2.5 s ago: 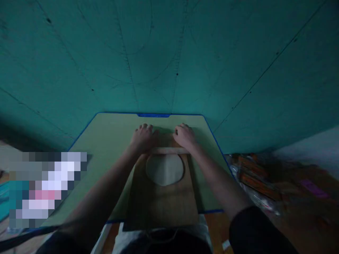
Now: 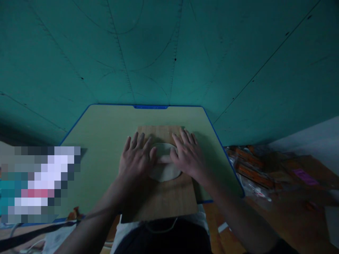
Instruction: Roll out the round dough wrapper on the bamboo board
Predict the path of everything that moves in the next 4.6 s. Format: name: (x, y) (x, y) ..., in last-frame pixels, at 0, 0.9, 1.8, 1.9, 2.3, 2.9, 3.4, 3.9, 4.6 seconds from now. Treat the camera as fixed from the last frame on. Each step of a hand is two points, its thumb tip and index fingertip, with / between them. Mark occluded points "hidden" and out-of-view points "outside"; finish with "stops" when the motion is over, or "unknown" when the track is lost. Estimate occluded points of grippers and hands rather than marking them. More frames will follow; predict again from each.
wooden rolling pin: (163, 159) (163, 161) (161, 167) (161, 168) (161, 168) (163, 175) (162, 180) (162, 163) (160, 172)
left hand: (155, 146)/(153, 137) (156, 159)/(151, 140) (163, 184)/(152, 154) (164, 186)/(152, 154) (165, 195)/(151, 159) (164, 208)/(149, 170) (160, 215)/(150, 179) (149, 158)/(148, 144) (150, 158)/(153, 145)
right hand: (172, 145)/(173, 132) (171, 152)/(171, 138) (172, 165)/(171, 149) (172, 166)/(171, 150) (174, 172)/(172, 153) (176, 185)/(174, 162) (176, 195)/(174, 170) (177, 169)/(172, 154) (173, 195)/(167, 168)

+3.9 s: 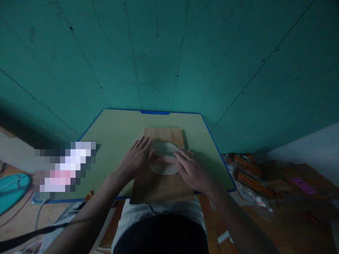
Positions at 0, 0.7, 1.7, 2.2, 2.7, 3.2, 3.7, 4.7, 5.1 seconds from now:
wooden rolling pin: (165, 159) (163, 165) (162, 153) (154, 150) (151, 152) (151, 162) (151, 159) (156, 167) (157, 172)
left hand: (154, 154)/(153, 142) (154, 153)/(157, 143) (146, 138)/(148, 137) (143, 145)/(143, 145) (142, 147)/(142, 136) (144, 155)/(140, 141) (147, 164)/(139, 149) (157, 187)/(146, 161) (159, 196)/(150, 166)
right hand: (178, 163)/(173, 151) (173, 184)/(169, 162) (172, 152)/(172, 143) (160, 143)/(159, 141) (157, 149)/(161, 138) (157, 154)/(158, 142) (157, 153)/(158, 141) (161, 154)/(158, 142) (162, 155)/(158, 144)

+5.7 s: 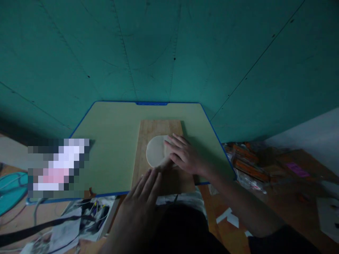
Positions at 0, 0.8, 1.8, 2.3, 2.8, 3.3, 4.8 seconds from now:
wooden rolling pin: (165, 165) (171, 154) (169, 161) (168, 167) (163, 159) (158, 148) (164, 143)
left hand: (161, 202)/(162, 175) (155, 143)/(155, 132) (157, 152)/(157, 144) (157, 173)/(156, 156) (150, 159)/(144, 145) (147, 140)/(147, 139) unknown
right hand: (169, 155)/(163, 143) (188, 146)/(183, 142) (183, 162)/(181, 147) (182, 165)/(180, 151) (171, 140)/(168, 136) (165, 126)/(162, 128) (150, 134)/(150, 130)

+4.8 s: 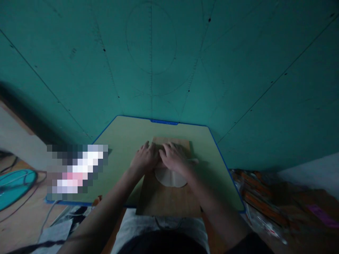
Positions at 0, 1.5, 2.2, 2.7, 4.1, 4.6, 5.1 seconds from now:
wooden rolling pin: (173, 159) (173, 178) (174, 166) (171, 157) (171, 157) (172, 166) (173, 161)
right hand: (162, 149)/(162, 146) (194, 180)/(195, 171) (194, 160)/(192, 164) (192, 147)/(190, 149) unknown

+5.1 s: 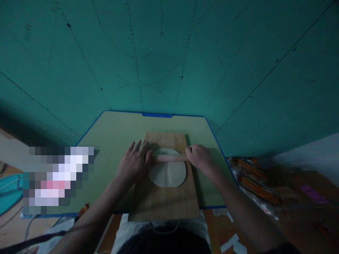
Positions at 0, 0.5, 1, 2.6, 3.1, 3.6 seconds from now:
wooden rolling pin: (168, 158) (168, 149) (168, 152) (163, 152) (164, 147) (164, 147)
left hand: (151, 152)/(149, 146) (149, 137)/(146, 139) (148, 145)/(145, 148) (142, 141)/(138, 148) (143, 137)/(140, 142) (146, 140)/(141, 142)
right hand: (188, 149)/(189, 154) (188, 133)/(187, 137) (186, 140)/(185, 145) (185, 142)/(187, 146) (185, 135)/(185, 139) (184, 138)/(184, 141)

